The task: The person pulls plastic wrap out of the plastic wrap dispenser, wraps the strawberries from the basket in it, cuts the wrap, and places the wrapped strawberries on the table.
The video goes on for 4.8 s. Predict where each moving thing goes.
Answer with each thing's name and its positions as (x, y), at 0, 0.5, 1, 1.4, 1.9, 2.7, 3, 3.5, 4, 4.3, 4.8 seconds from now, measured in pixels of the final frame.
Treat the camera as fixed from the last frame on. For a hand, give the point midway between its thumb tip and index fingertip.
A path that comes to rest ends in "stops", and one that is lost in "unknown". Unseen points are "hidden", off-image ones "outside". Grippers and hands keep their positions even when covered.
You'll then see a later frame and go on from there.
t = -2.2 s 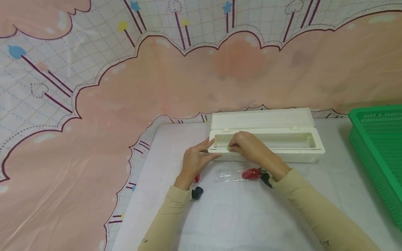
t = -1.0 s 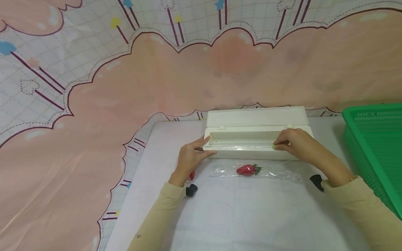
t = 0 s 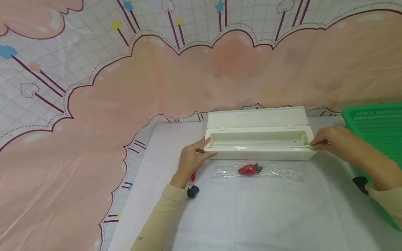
red strawberry with green leaves: (249, 169) (249, 169) (249, 169) (249, 169) (249, 169) (249, 169) (245, 169) (244, 169) (246, 174) stops
clear plastic wrap sheet: (261, 172) (261, 172) (261, 172) (261, 172) (261, 172) (261, 172) (236, 171) (235, 171) (236, 173) (236, 175) (241, 173)
left hand: (209, 146) (209, 146) (209, 146) (208, 146) (208, 146) (208, 146) (208, 146) (208, 146) (207, 147) (203, 146) (224, 169)
right hand: (307, 149) (307, 148) (307, 150) (306, 149) (301, 146) (256, 170) (246, 171) (243, 170) (245, 174) stops

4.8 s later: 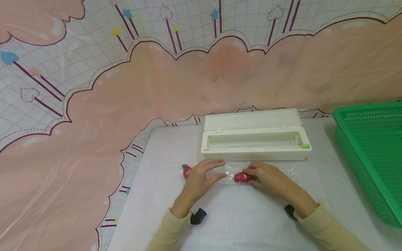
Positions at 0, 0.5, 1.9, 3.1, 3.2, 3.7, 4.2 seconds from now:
clear plastic wrap sheet: (237, 173) (243, 172) (245, 176) stops
left hand: (221, 170) (234, 184) (237, 186) (238, 184) (237, 184) (237, 183) (236, 179)

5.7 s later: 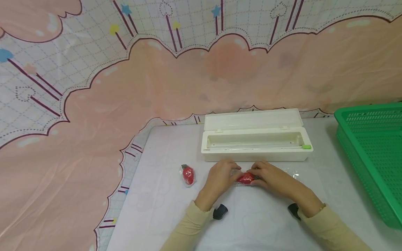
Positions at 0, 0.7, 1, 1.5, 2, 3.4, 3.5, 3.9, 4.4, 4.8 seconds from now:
red strawberry with green leaves: (246, 178) (247, 179) (247, 180) (246, 181) (244, 179) (243, 174) (244, 173) (243, 168) (243, 167) (241, 164)
clear plastic wrap sheet: (247, 178) (247, 179) (247, 179) (244, 183) (238, 186) (243, 178) (243, 177) (242, 176) (243, 175) (241, 173)
left hand: (237, 173) (241, 175) (241, 179) (240, 181) (238, 178) (239, 171) (239, 171) (237, 167) (237, 165) (236, 163)
right hand: (245, 178) (245, 179) (245, 179) (243, 180) (244, 173) (245, 158) (244, 159) (240, 161) stops

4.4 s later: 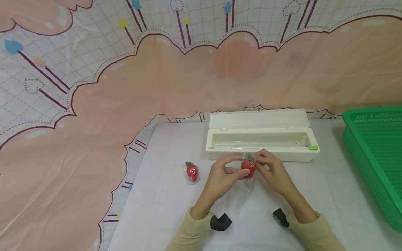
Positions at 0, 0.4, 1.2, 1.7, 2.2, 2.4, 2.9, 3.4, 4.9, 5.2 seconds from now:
red strawberry with green leaves: (249, 167) (247, 164) (244, 162) (245, 161) (243, 162) (242, 162) (242, 163) (243, 165) (246, 167) (246, 170)
clear plastic wrap sheet: (248, 175) (246, 173) (244, 172) (245, 173) (244, 168) (244, 167) (244, 165) (248, 164) (249, 156) (247, 162)
left hand: (243, 165) (242, 162) (239, 161) (237, 159) (239, 161) (238, 160) (239, 162) (237, 165) (241, 164) (241, 168)

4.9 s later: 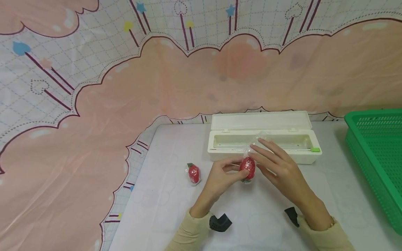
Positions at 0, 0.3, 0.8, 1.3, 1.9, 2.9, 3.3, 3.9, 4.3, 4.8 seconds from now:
clear plastic wrap sheet: (251, 158) (249, 163) (250, 168) (250, 165) (250, 163) (249, 166) (250, 167) stops

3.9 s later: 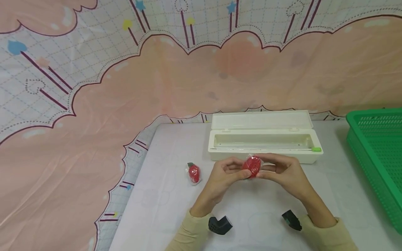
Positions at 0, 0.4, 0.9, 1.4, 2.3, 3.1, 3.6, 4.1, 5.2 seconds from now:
red strawberry with green leaves: (252, 167) (253, 166) (253, 164) (252, 161) (251, 160) (250, 161) (251, 161) (249, 162) (230, 167)
clear plastic wrap sheet: (252, 166) (253, 165) (253, 164) (251, 160) (251, 159) (250, 159) (251, 160) (249, 160) (230, 166)
left hand: (246, 169) (246, 168) (245, 163) (238, 158) (241, 156) (242, 158) (244, 161) (243, 161) (224, 166)

